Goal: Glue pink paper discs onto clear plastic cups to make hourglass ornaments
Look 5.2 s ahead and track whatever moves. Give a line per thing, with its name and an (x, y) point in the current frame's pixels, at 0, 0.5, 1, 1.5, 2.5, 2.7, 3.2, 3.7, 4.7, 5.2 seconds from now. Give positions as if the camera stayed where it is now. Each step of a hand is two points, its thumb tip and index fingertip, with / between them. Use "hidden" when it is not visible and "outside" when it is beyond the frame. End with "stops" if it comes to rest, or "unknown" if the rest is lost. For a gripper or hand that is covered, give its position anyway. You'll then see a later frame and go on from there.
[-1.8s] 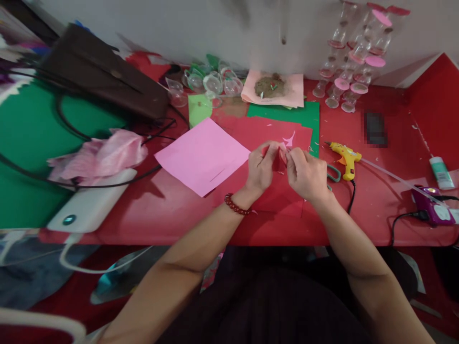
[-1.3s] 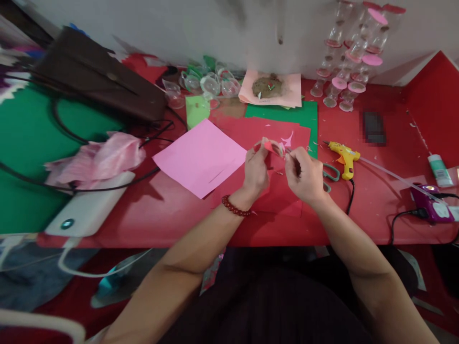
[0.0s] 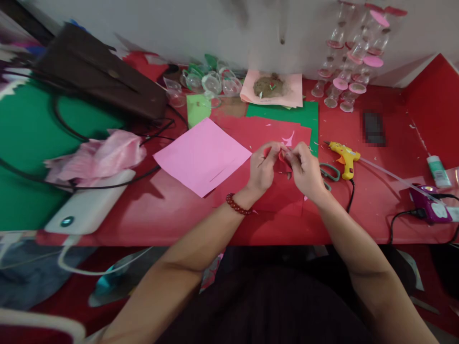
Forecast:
clear plastic cup hourglass: (279, 157) (277, 154) (278, 158) (276, 158) (257, 149) (270, 147) (279, 155) (278, 158) (267, 149) (274, 156)
red paper disc: (283, 155) (281, 151) (281, 155) (276, 153) (256, 143) (271, 141) (282, 151) (279, 152) (262, 140) (274, 147)
left hand: (279, 139)/(285, 157) (277, 138)/(284, 157) (277, 142)/(284, 155) (272, 137)/(279, 155) (254, 134)/(260, 138) (263, 123)/(273, 137) (278, 137)/(288, 146) (270, 132)/(282, 147) (261, 135)/(269, 137) (261, 126)/(278, 140)

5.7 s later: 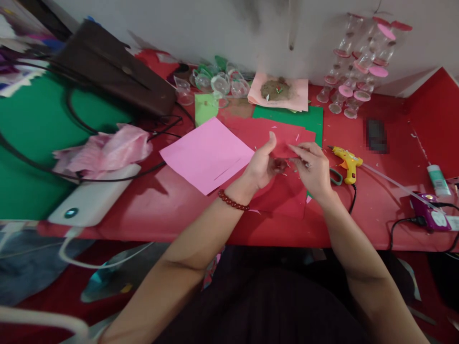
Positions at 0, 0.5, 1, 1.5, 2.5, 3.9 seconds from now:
clear plastic cup hourglass: (280, 164) (280, 164) (289, 154) (292, 155) (283, 157) (295, 159)
red paper disc: (284, 150) (282, 149) (291, 145) (295, 142) (291, 149) (313, 144)
left hand: (270, 126)/(286, 147) (269, 125)/(284, 158) (296, 148)/(285, 150) (295, 149)/(285, 146) (281, 131)/(284, 148) (299, 156)/(301, 153)
right hand: (293, 157)/(284, 148) (294, 153)/(283, 154) (303, 148)/(295, 155) (306, 147)/(301, 156) (283, 160)/(289, 132) (305, 146)/(301, 155)

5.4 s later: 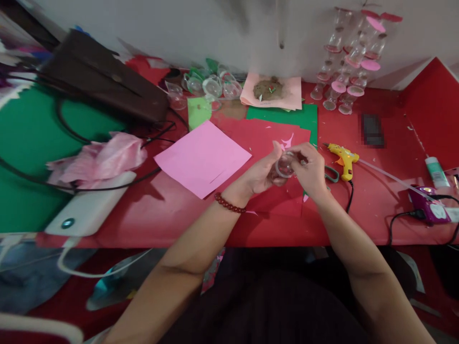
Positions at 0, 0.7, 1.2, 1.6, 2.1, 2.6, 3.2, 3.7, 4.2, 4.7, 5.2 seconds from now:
clear plastic cup hourglass: (285, 165) (293, 167) (293, 166) (296, 167) (302, 166) (292, 156) (296, 163) (298, 163) (289, 158) (295, 162) (296, 162)
left hand: (280, 132)/(290, 163) (297, 144)/(298, 167) (291, 140)/(296, 168) (300, 150)/(298, 170) (304, 160)/(305, 166) (292, 146)/(294, 148) (296, 155)/(299, 159) (296, 158)/(299, 159) (289, 148)/(289, 151) (296, 156)/(291, 154) (295, 161)/(292, 152)
right hand: (285, 154)/(284, 154) (299, 152)/(296, 161) (293, 150)/(294, 158) (299, 150)/(299, 159) (316, 138)/(308, 154) (301, 144)/(299, 144) (300, 149)/(295, 154) (307, 138)/(306, 150) (290, 150)/(293, 147) (297, 143)/(297, 152) (306, 140)/(307, 151)

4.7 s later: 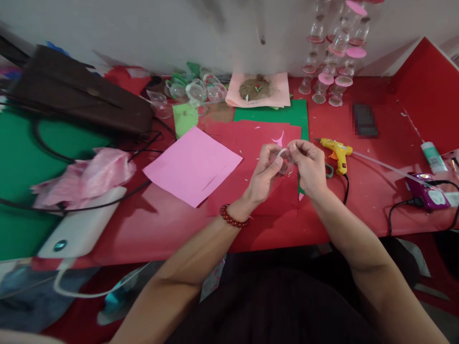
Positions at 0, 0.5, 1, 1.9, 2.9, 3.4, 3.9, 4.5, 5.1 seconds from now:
clear plastic cup hourglass: (285, 161) (286, 161) (278, 156) (273, 156) stops
left hand: (284, 155)/(281, 154) (283, 160)/(281, 151) (273, 147)/(278, 146) (266, 148)/(273, 151) (265, 141)/(276, 151) (264, 144)/(277, 149) (265, 141)/(277, 148) (266, 141)/(266, 151) (262, 144)/(261, 152)
right hand: (286, 142)/(288, 151) (295, 137)/(298, 149) (285, 145)/(284, 144) (292, 145)/(292, 147) (293, 142)/(292, 151) (283, 149)/(285, 160) (275, 147)/(288, 162) stops

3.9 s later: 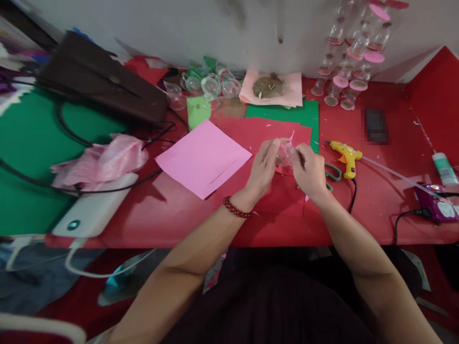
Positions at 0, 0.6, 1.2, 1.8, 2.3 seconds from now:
clear plastic cup hourglass: (285, 153) (286, 153) (284, 154) (293, 145) (288, 145)
left hand: (278, 139)/(287, 147) (278, 139)/(277, 149) (273, 142)/(272, 150) (290, 151)/(289, 134) (288, 158)/(287, 134)
right hand: (287, 146)/(297, 162) (290, 147)/(302, 161) (289, 148)/(301, 161) (302, 137)/(304, 154) (299, 137)/(298, 154)

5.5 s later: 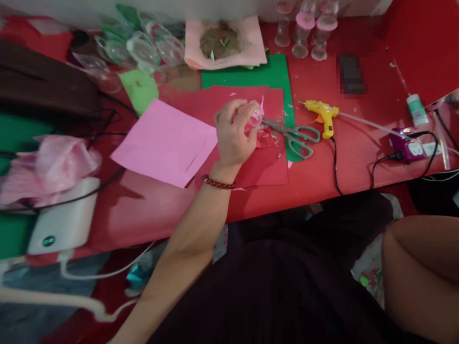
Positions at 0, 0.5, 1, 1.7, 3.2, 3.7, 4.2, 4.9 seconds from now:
clear plastic cup hourglass: (253, 117) (257, 112) (259, 113) hidden (248, 102) (252, 105) stops
yellow hot glue gun: (323, 114) (323, 114) (323, 114) (330, 93) (283, 93) (283, 99) (282, 105) (284, 102)

